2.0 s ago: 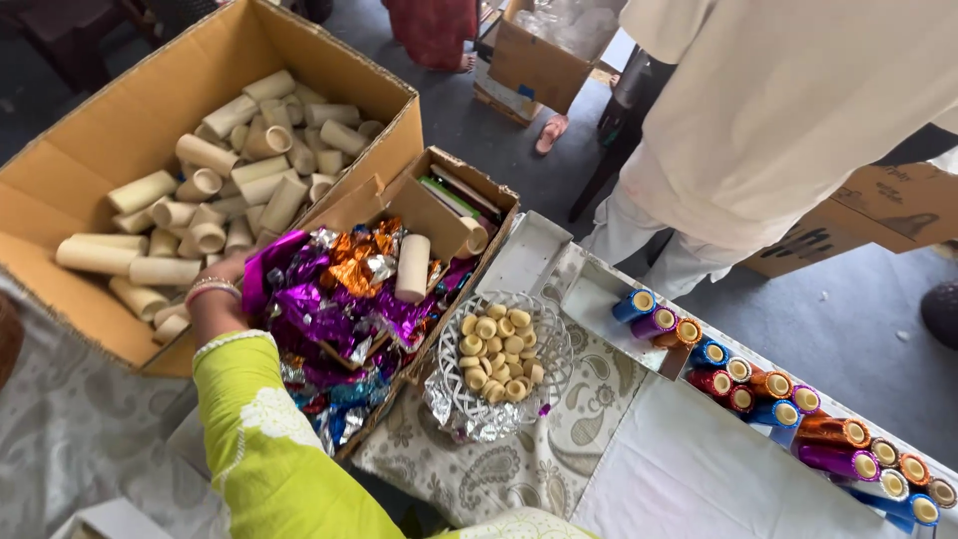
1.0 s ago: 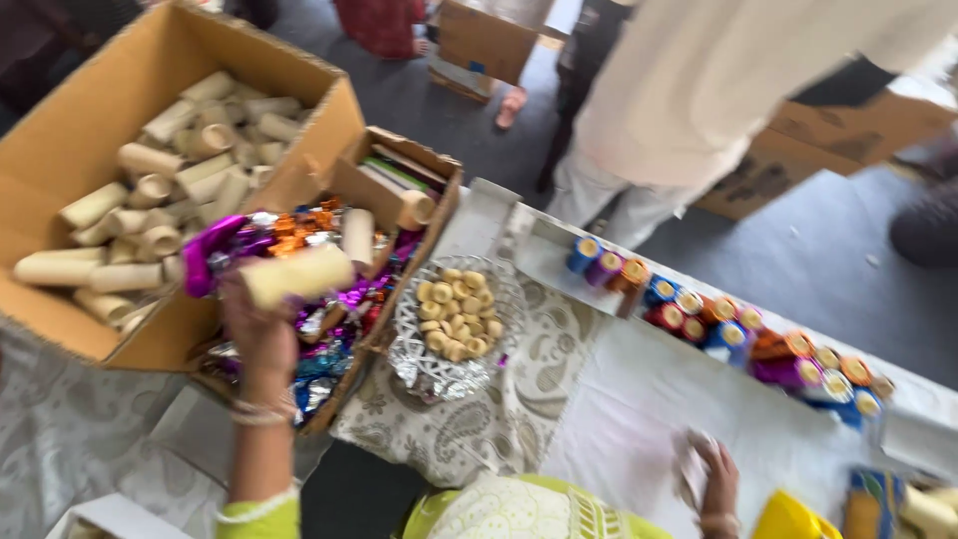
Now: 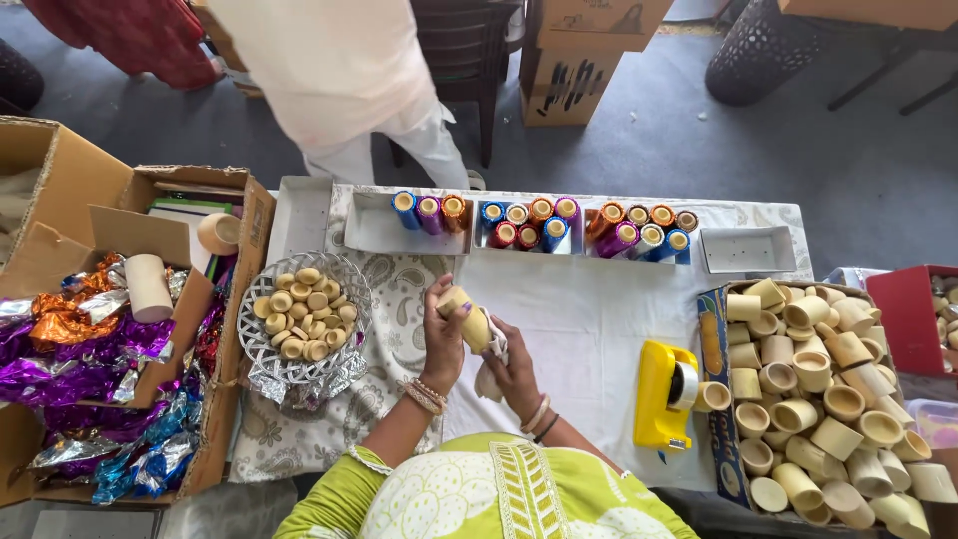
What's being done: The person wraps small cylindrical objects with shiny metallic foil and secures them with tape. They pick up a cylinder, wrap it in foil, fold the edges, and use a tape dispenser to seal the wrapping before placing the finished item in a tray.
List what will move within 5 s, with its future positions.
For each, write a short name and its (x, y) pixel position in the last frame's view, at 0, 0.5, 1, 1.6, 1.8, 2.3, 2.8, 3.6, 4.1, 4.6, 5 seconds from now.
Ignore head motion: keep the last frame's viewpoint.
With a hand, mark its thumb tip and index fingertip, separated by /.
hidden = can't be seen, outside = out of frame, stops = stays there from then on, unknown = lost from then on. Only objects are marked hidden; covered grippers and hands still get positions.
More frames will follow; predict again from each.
pale wooden cylinder: (465, 319) (488, 316) (499, 343) (489, 349) (473, 333) (487, 349) (555, 320) (523, 322) stops
white wiping cloth: (493, 362) (519, 341) (530, 347) (551, 328) (612, 331) (611, 354) stops
left hand: (469, 307)/(452, 277) (482, 305)/(477, 299) (496, 341)/(482, 330) (501, 386)/(511, 360) (490, 362)/(491, 328) (502, 376)/(496, 337) (320, 392)/(318, 384) (101, 334)/(89, 333) (106, 367)/(96, 361) (48, 381)/(17, 374) (90, 368)/(40, 357)
right hand: (486, 350)/(494, 319) (512, 351)/(527, 318) (526, 329)/(533, 321) (567, 316)/(572, 313) (602, 330)/(612, 321) (490, 368)/(497, 331) (549, 321)/(574, 304) (467, 325)/(472, 316) (254, 305)/(247, 296) (90, 362)/(77, 327) (129, 295)/(139, 294)

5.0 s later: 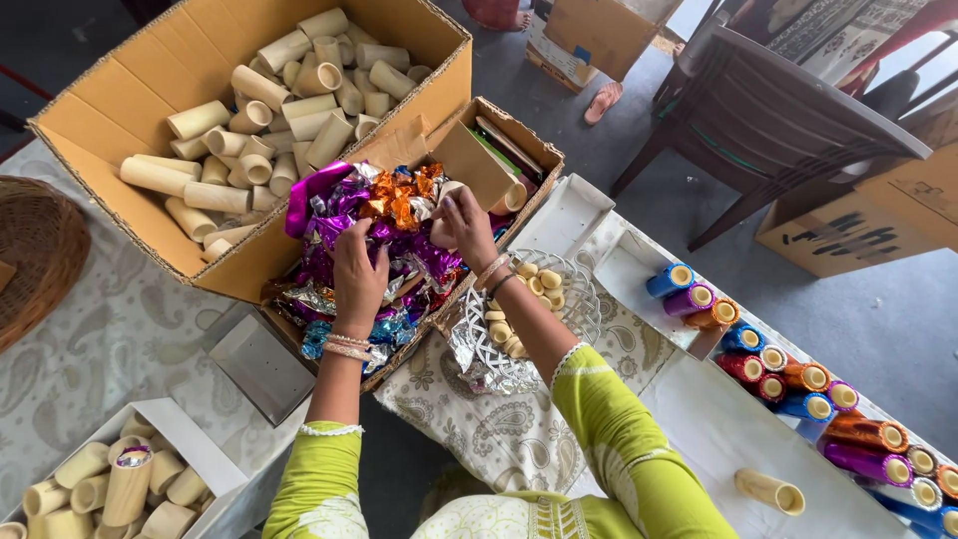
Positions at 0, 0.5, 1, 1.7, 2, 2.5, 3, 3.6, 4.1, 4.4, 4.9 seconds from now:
orange and silver foil sheet: (401, 196) (402, 199) (410, 202) (406, 205) (399, 213) (418, 234) (444, 223) (453, 238) (458, 235) (463, 244) (492, 278)
left hand: (386, 246)/(370, 218) (395, 258)/(382, 214) (409, 264)/(399, 266) (382, 219)/(378, 215) (361, 232)/(362, 230) (419, 298)/(417, 286) (440, 261)/(405, 222) (446, 252)/(411, 207) (425, 241)/(405, 200) (411, 227)/(455, 188) (404, 231)/(383, 186)
right hand: (438, 203)/(441, 204) (418, 222)/(425, 213) (438, 206)/(441, 205) (425, 246)/(425, 237) (424, 252)/(422, 237) (453, 244)/(447, 230) (473, 238)/(469, 221) (454, 237)/(468, 242) (480, 241)/(479, 243) (473, 252)/(476, 250) (510, 292)/(515, 285)

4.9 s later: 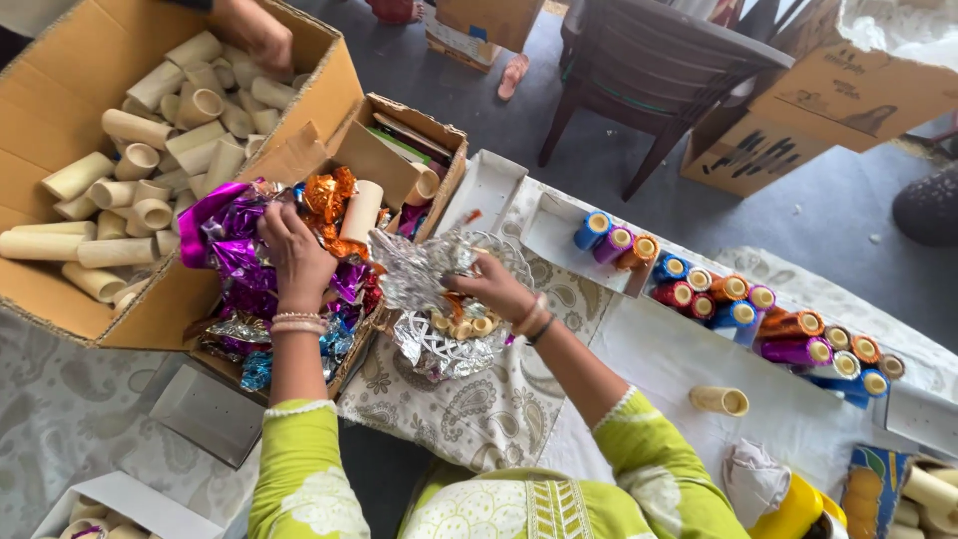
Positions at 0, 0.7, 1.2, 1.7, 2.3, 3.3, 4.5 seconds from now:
orange and silver foil sheet: (427, 271) (636, 358) (636, 370) (651, 371) (625, 376) (621, 376) (629, 371)
left hand: (332, 244)/(297, 203) (300, 218)/(297, 194) (550, 334)/(554, 311) (619, 367)/(634, 330) (585, 374)/(596, 347) (616, 415)/(623, 367) (618, 409)/(645, 403)
right hand: (445, 280)/(452, 273) (654, 387)/(648, 377) (657, 398)/(652, 388) (685, 417)/(687, 404) (662, 408)/(684, 396) (672, 372)/(691, 351) (628, 448)/(634, 431)

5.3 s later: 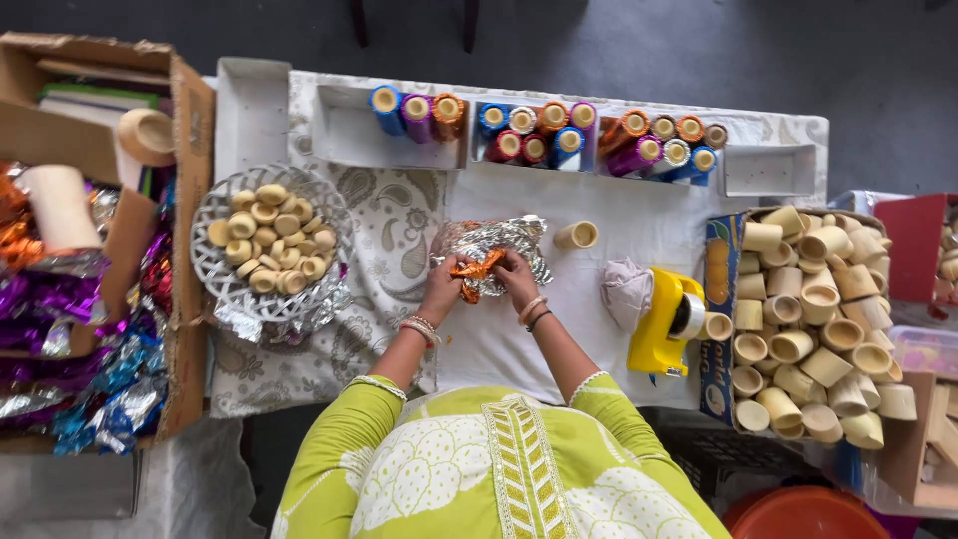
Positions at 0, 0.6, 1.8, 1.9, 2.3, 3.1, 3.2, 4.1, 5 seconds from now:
orange and silver foil sheet: (494, 249) (497, 256) (492, 255) (492, 257) (492, 256) (511, 246) (511, 246) (490, 273) (487, 273)
left hand: (461, 279)/(471, 259) (345, 316)/(341, 298) (237, 299)/(251, 277) (217, 292)/(238, 270) (205, 282)/(228, 254) (487, 271)/(501, 242) (482, 280)/(493, 251) (494, 296)/(499, 263) (479, 215)/(472, 193)
right hand: (492, 266)/(490, 256) (499, 262)/(502, 254) (498, 264)/(498, 256) (497, 265)/(496, 257) (502, 262)/(503, 255) (510, 285)/(509, 278) (532, 269)/(532, 261) (520, 230)/(513, 223) (493, 258)/(511, 219)

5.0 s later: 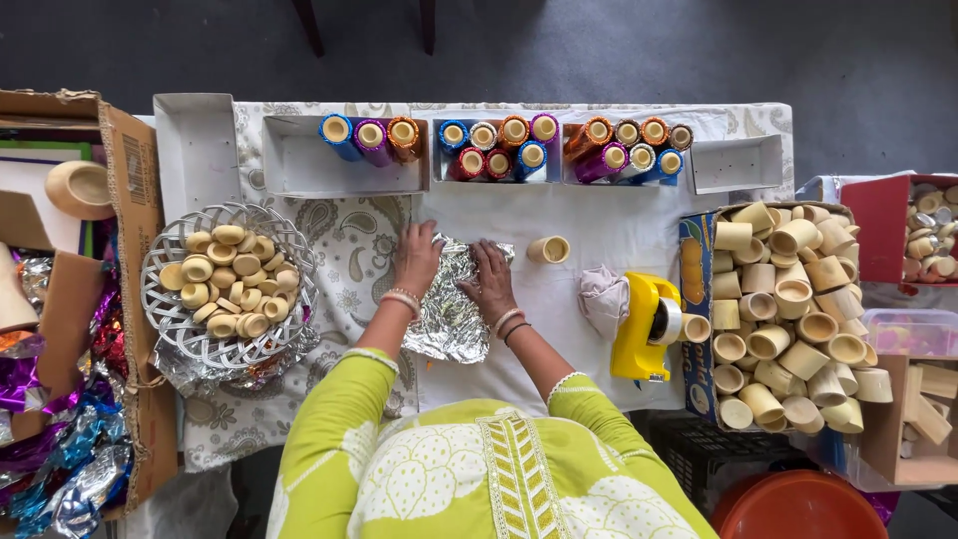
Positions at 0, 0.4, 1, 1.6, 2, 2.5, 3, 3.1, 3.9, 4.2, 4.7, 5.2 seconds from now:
pale wooden cylinder: (548, 250) (548, 250) (548, 250) (548, 250) (548, 250) (548, 250) (548, 250) (548, 250) (556, 241) (549, 254) (475, 261) (474, 263)
orange and silver foil sheet: (454, 299) (453, 298) (464, 291) (462, 295) (478, 296) (483, 303) (478, 286) (478, 274) (479, 263) stops
left hand: (441, 239)/(432, 217) (436, 237)/(435, 232) (433, 286)/(418, 281) (418, 284)/(411, 282) (439, 302)/(451, 272) (454, 292)/(450, 276) (458, 293)/(457, 261) (456, 291)/(443, 267) (483, 299)/(460, 253) (485, 292)/(461, 250) (457, 287)/(450, 252) (427, 284)/(425, 256)
right hand: (459, 283)/(474, 242) (459, 282)/(481, 240) (452, 288)/(459, 253) (448, 295)/(460, 255) (503, 269)/(497, 256) (554, 269)/(529, 264) (518, 305)/(516, 305) (508, 324)/(511, 315) (539, 250)/(562, 230) (551, 259)/(546, 241) (470, 280)/(487, 252) (474, 283)/(486, 250)

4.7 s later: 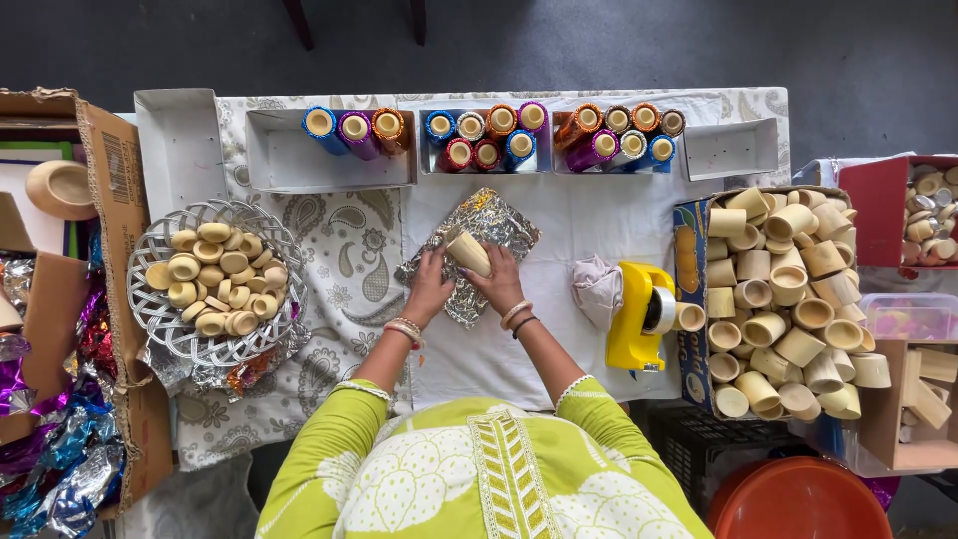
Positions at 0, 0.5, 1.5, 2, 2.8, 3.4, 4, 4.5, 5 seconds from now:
pale wooden cylinder: (469, 253) (468, 255) (498, 280) (571, 254) (474, 254) stops
orange and silver foil sheet: (470, 258) (471, 257) (466, 309) (486, 261) (472, 264) (472, 259) (476, 259) (474, 254) (479, 230)
left hand: (452, 280)/(444, 245) (421, 277)/(418, 249) (462, 269)/(458, 258) (460, 227)/(462, 212) (444, 220)/(441, 211) (433, 251)/(429, 234) (451, 258)/(452, 241) (448, 265)/(458, 252) (452, 260)/(460, 255)
right hand: (464, 272)/(481, 243) (468, 275)/(479, 242) (503, 290)/(489, 273) (561, 267)/(565, 249) (480, 272)/(477, 238) (481, 279)/(482, 243) (488, 272)/(496, 243) (470, 333)/(469, 306) (490, 263)/(496, 256)

